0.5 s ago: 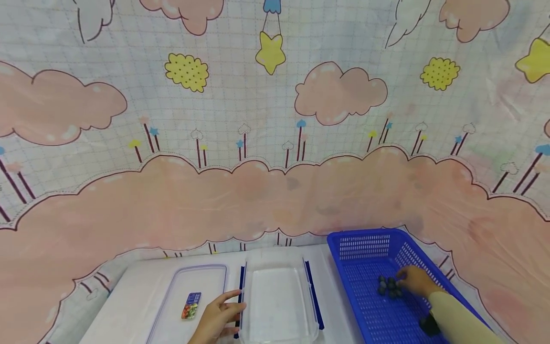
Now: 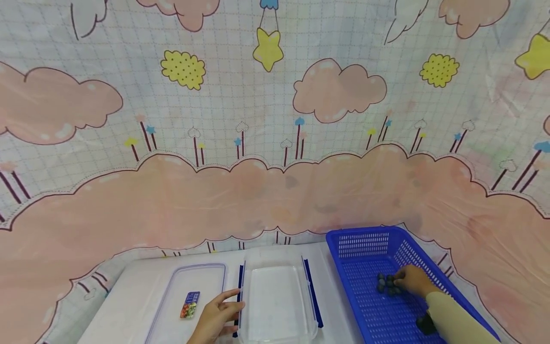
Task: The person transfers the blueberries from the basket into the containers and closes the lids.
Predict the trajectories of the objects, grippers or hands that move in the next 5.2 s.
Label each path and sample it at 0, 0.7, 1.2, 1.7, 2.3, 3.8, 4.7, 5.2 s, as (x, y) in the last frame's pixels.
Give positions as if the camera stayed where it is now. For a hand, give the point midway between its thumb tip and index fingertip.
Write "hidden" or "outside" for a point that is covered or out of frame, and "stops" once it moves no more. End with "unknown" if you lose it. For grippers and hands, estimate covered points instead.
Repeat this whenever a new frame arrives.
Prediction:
dark blueberry: (395, 278) (396, 273) (389, 267) (382, 267) (376, 272) (341, 279) (313, 278) (297, 280)
right hand: (390, 281) (391, 273) (381, 268) (376, 266) (371, 269) (334, 277) (307, 276) (291, 280)

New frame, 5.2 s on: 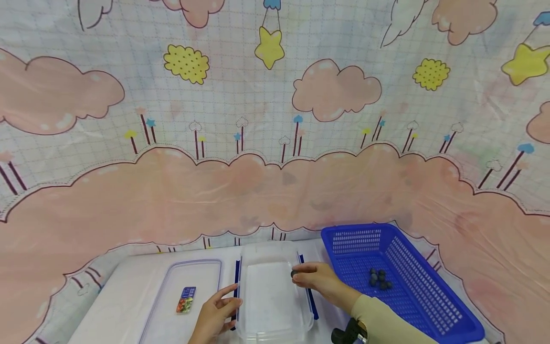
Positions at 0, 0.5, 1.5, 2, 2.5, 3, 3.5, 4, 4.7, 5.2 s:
dark blueberry: (293, 273) (284, 268) (265, 265) (264, 270) (263, 279) (262, 280) (247, 279) stops
right hand: (287, 273) (277, 269) (258, 266) (258, 271) (258, 281) (256, 282) (264, 260) (325, 224) (374, 248) (376, 262)

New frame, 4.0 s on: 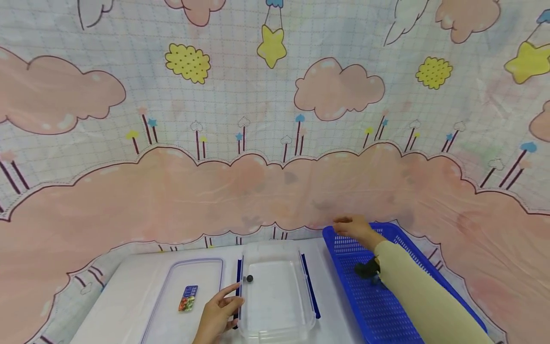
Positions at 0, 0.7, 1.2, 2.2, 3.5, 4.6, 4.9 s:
dark blueberry: hidden (383, 271) (383, 271) (382, 270) (382, 269) (370, 258) (365, 258)
right hand: (327, 224) (376, 248) (377, 261) (377, 268) (377, 267) (364, 255) (359, 254)

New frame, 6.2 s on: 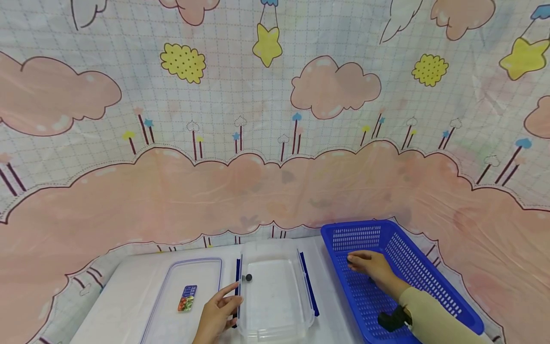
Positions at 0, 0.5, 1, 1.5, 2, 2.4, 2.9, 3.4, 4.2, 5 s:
dark blueberry: (349, 261) (344, 258) (335, 255) (328, 254) (323, 253) (318, 251) (309, 251) (295, 255) (279, 256) (268, 258)
right hand: (343, 256) (338, 256) (329, 256) (322, 255) (318, 252) (313, 250) (303, 251) (289, 256) (273, 256) (262, 259)

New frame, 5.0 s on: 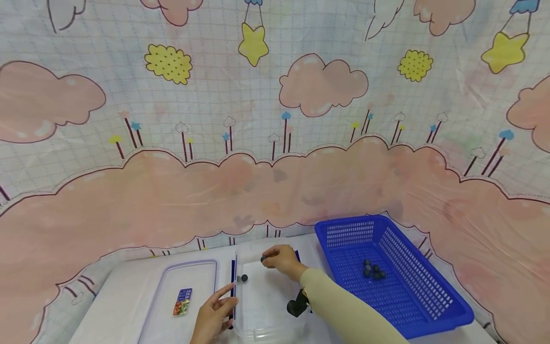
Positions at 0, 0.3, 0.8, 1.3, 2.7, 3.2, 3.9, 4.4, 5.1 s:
dark blueberry: (263, 259) (260, 268) (259, 271) (250, 278) stops
dark blueberry: (366, 263) (366, 263) (366, 263) (366, 263) (366, 263) (366, 263) (366, 263) (365, 263) (357, 252)
right hand: (257, 260) (254, 268) (253, 271) (254, 270) (363, 247) (360, 258) (360, 261) (360, 261) (351, 251)

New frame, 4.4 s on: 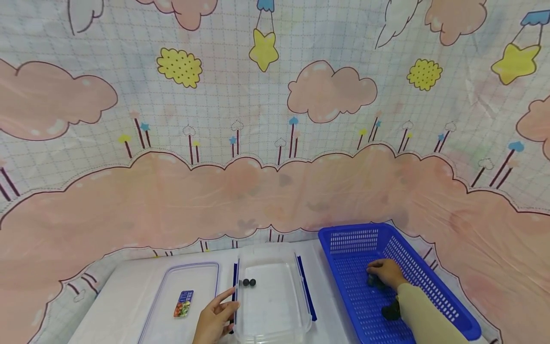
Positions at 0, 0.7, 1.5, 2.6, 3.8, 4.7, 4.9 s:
dark blueberry: (369, 270) (361, 260) (350, 255) (333, 252) (323, 253) (317, 247) (313, 247)
right hand: (363, 268) (354, 258) (344, 254) (327, 251) (316, 252) (310, 246) (307, 245)

